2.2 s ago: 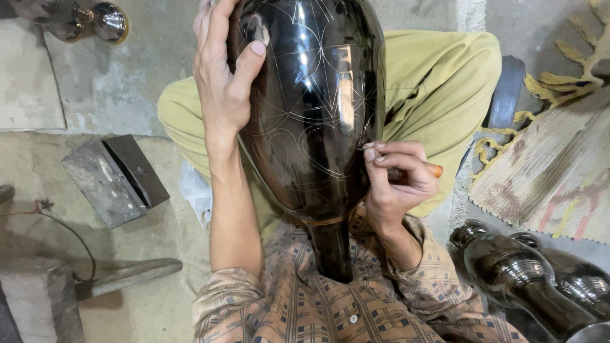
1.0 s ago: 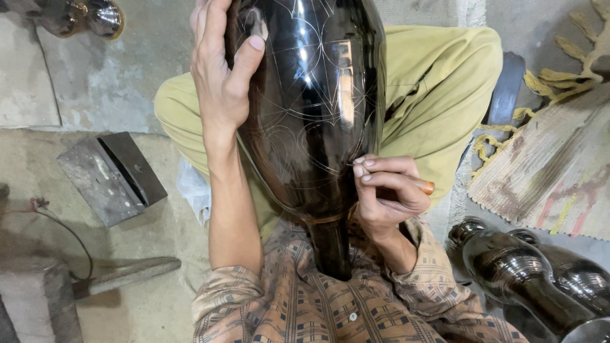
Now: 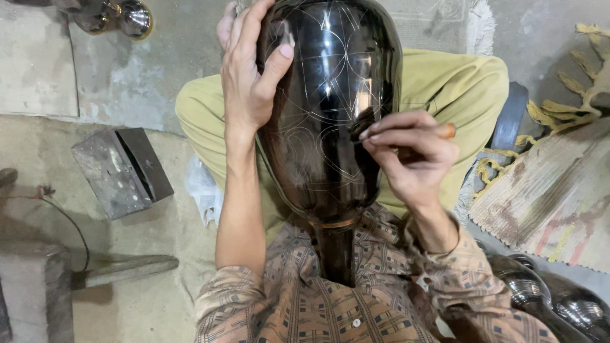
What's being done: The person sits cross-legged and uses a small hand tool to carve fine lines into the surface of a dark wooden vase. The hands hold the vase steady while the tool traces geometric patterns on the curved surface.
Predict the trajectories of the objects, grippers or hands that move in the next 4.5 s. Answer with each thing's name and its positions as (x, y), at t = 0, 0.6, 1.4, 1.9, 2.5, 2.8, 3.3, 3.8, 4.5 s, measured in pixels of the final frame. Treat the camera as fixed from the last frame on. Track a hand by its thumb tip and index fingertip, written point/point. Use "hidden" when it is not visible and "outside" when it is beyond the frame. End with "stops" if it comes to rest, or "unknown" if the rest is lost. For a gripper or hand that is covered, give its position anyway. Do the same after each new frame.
orange-handled carving tool: (408, 136) (393, 106) (404, 149) (398, 150) (397, 149) (395, 150) (400, 150) (396, 148) (396, 145)
right hand: (373, 141)/(375, 140) (361, 123)/(362, 121) (365, 136)/(374, 139) (358, 137)/(364, 141) (357, 139)/(364, 144) (354, 142)/(361, 148) (362, 141)/(370, 137) (358, 142)/(363, 144) (361, 145)/(361, 148)

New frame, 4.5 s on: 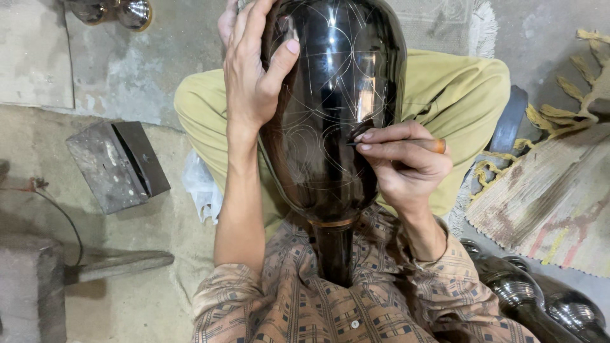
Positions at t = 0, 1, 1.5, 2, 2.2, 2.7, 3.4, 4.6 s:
orange-handled carving tool: (400, 145) (401, 146) (402, 148) (403, 155) (404, 157) (411, 98) (408, 98) (419, 123)
right hand: (365, 144)/(365, 147) (367, 153)/(365, 154) (377, 159)/(368, 162) (382, 163)/(371, 168) (381, 165)/(373, 172) (372, 114)/(375, 112) (375, 120)/(373, 121) (382, 129)/(385, 131)

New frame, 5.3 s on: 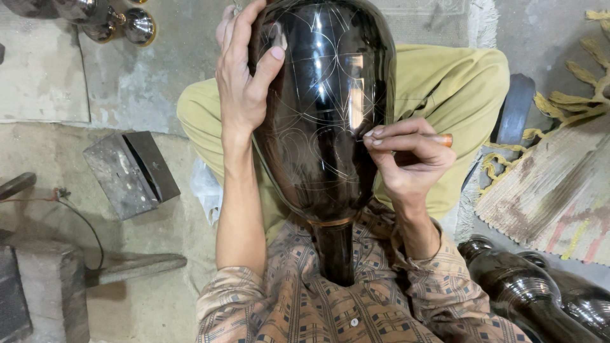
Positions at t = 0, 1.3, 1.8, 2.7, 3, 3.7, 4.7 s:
orange-handled carving tool: (408, 140) (401, 167) (396, 179) (396, 148) (395, 148) (388, 146) (385, 145)
left hand: (281, 53)/(260, 3) (282, 51)/(260, 6) (281, 51)/(260, 6) (279, 54)/(256, 5) (278, 53)/(256, 4) (287, 61)/(267, 13) unknown
right hand: (367, 140)/(376, 142) (362, 162)/(370, 169) (357, 172)/(364, 180) (359, 139)/(368, 136) (358, 138)/(365, 138) (351, 136)/(357, 137) (347, 138)/(353, 140)

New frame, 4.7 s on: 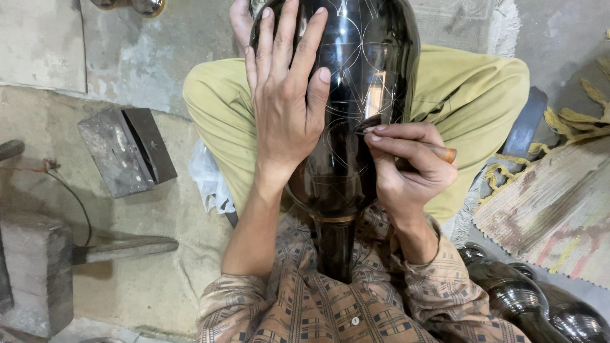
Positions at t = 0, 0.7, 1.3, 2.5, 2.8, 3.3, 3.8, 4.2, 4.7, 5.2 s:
orange-handled carving tool: (408, 144) (409, 144) (409, 144) (414, 136) (416, 94) (419, 89) (422, 95) (428, 107) (426, 117) (423, 124)
right hand: (368, 134)/(376, 136) (371, 141)/(373, 145) (375, 146)/(374, 148) (385, 143)/(383, 145) (380, 114)/(379, 108) (384, 112)/(378, 111) (385, 114)/(382, 115) (389, 120)/(390, 121) (387, 123)/(387, 120) (381, 124)/(388, 127)

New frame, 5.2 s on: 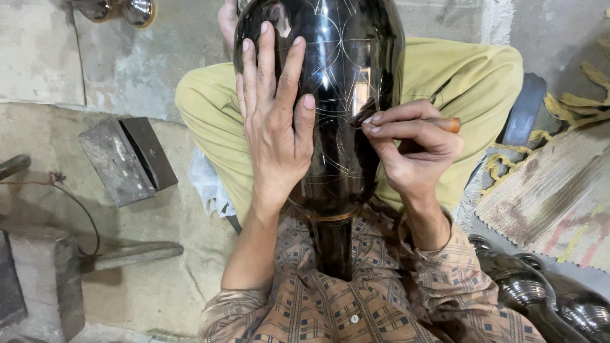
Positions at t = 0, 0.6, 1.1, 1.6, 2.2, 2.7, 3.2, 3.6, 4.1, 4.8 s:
orange-handled carving tool: (410, 125) (410, 143) (408, 153) (404, 162) (399, 171) (416, 137) (416, 135) (414, 135) (411, 135) (407, 138)
right hand: (367, 127)/(374, 130) (368, 138)/(376, 144) (365, 146)/(373, 152) (363, 154)/(371, 159) (357, 162)/(365, 169) (384, 126)/(394, 121) (383, 118)/(393, 114) (378, 116)/(388, 114) (377, 121)/(385, 118) (372, 124)/(380, 124)

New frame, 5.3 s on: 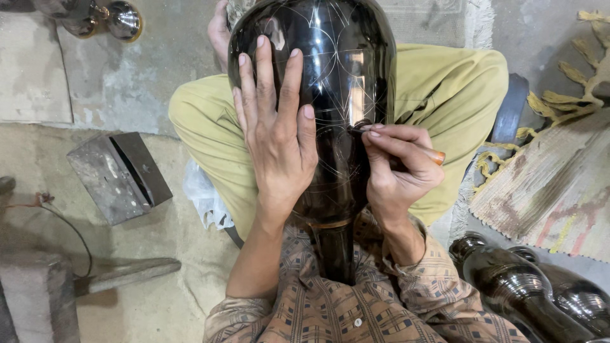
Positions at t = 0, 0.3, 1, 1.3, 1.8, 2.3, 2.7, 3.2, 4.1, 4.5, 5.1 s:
orange-handled carving tool: (400, 144) (400, 143) (378, 83) (378, 82) (380, 81) (383, 82) (390, 83) (393, 86) (386, 139) (382, 140) (380, 139)
right hand: (364, 132)/(371, 132) (364, 134)/(371, 135) (353, 114)/(342, 113) (351, 112)/(343, 113) (354, 112)/(345, 111) (355, 114)/(349, 112) (360, 115)/(353, 115) (364, 117)/(359, 120) (345, 129)/(353, 127) (342, 133)/(346, 132) (342, 135)/(343, 136)

